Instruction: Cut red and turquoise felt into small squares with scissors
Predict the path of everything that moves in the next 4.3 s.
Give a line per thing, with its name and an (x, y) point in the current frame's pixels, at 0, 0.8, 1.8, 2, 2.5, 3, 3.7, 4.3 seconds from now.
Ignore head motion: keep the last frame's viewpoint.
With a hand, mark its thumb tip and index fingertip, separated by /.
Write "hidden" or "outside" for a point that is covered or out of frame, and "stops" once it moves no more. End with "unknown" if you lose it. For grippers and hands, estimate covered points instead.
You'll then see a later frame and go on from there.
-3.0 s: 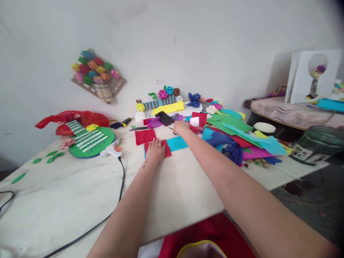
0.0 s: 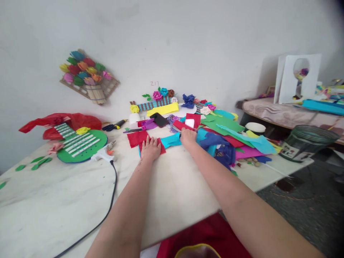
black-handled scissors: (180, 132) (178, 124) (179, 140) (180, 142) (179, 145) (173, 147) (171, 147) (166, 148)
turquoise felt strip: (172, 140) (170, 133) (175, 131) stops
right hand: (183, 134)/(183, 132) (181, 125)/(180, 123) (169, 139)/(176, 143) (173, 141)/(180, 147) (171, 142)/(179, 149) (167, 138)/(172, 150) (163, 142)/(168, 150) (159, 148)/(169, 154)

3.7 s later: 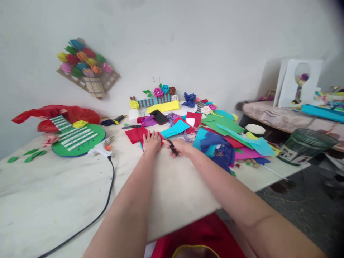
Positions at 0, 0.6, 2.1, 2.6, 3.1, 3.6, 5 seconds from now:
black-handled scissors: (170, 145) (165, 146) (165, 147) (164, 145) stops
right hand: (162, 139)/(168, 148) (158, 146)/(168, 152) (159, 145)/(169, 153) (160, 144)/(168, 151) (160, 144)/(168, 150) (160, 144)/(168, 151) (162, 142)/(168, 140)

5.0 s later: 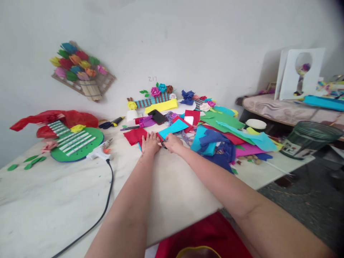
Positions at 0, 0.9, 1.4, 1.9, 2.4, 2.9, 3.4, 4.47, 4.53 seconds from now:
black-handled scissors: (162, 143) (161, 141) (161, 141) (161, 140) (160, 139) (161, 139) (161, 139) (170, 140) (171, 139)
right hand: (161, 143)/(167, 139) (161, 142)/(165, 146) (162, 141)/(164, 142) (159, 140)/(162, 144) (159, 138)/(163, 144) (159, 138)/(163, 144) (159, 139)/(163, 145) (159, 136)/(165, 140) (161, 136)/(167, 139)

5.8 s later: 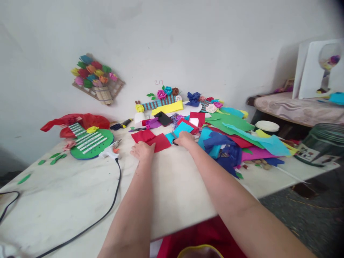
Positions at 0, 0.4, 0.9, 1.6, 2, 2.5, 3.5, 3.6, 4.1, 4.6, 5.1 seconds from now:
left hand: (155, 143)/(144, 144) (153, 144)/(148, 141) (154, 144)/(146, 144) (152, 139)/(147, 138) (146, 138)/(145, 139) (147, 140)/(150, 144) (149, 133)/(150, 136) (151, 134)/(153, 136) (156, 138)/(155, 137) stops
right hand: (176, 142)/(179, 138) (177, 144)/(178, 140) (170, 139)/(172, 138) (169, 136)/(169, 135) (168, 139)/(170, 139) (168, 136)/(173, 137) unknown

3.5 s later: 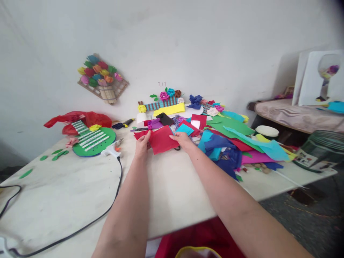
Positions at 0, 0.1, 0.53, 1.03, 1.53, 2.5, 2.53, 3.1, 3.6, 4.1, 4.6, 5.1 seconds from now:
red felt square: (163, 140) (163, 140) (162, 139) (160, 139) (160, 139) (162, 141) (162, 141) (162, 141) (165, 133) (163, 133) (160, 133) (160, 133)
left hand: (151, 133)/(152, 136) (154, 134)/(155, 136) (158, 138)/(157, 137) (156, 139)/(156, 137) (156, 139)/(155, 137) (157, 139)/(157, 138) (158, 139)/(157, 138) (158, 140)/(157, 138) (155, 132)/(160, 132) (166, 136)/(162, 132) (163, 137)/(160, 134) (162, 137)/(158, 134)

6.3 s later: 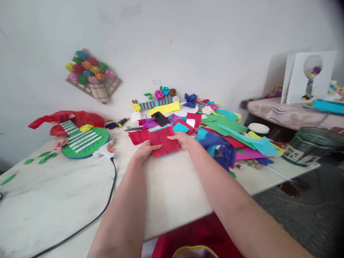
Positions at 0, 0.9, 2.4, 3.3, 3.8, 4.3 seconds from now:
red felt square: (164, 142) (162, 140) (161, 131) stops
left hand: (162, 146)/(163, 141) (158, 141)/(159, 139) (159, 137)/(158, 137) (150, 134)/(148, 138) stops

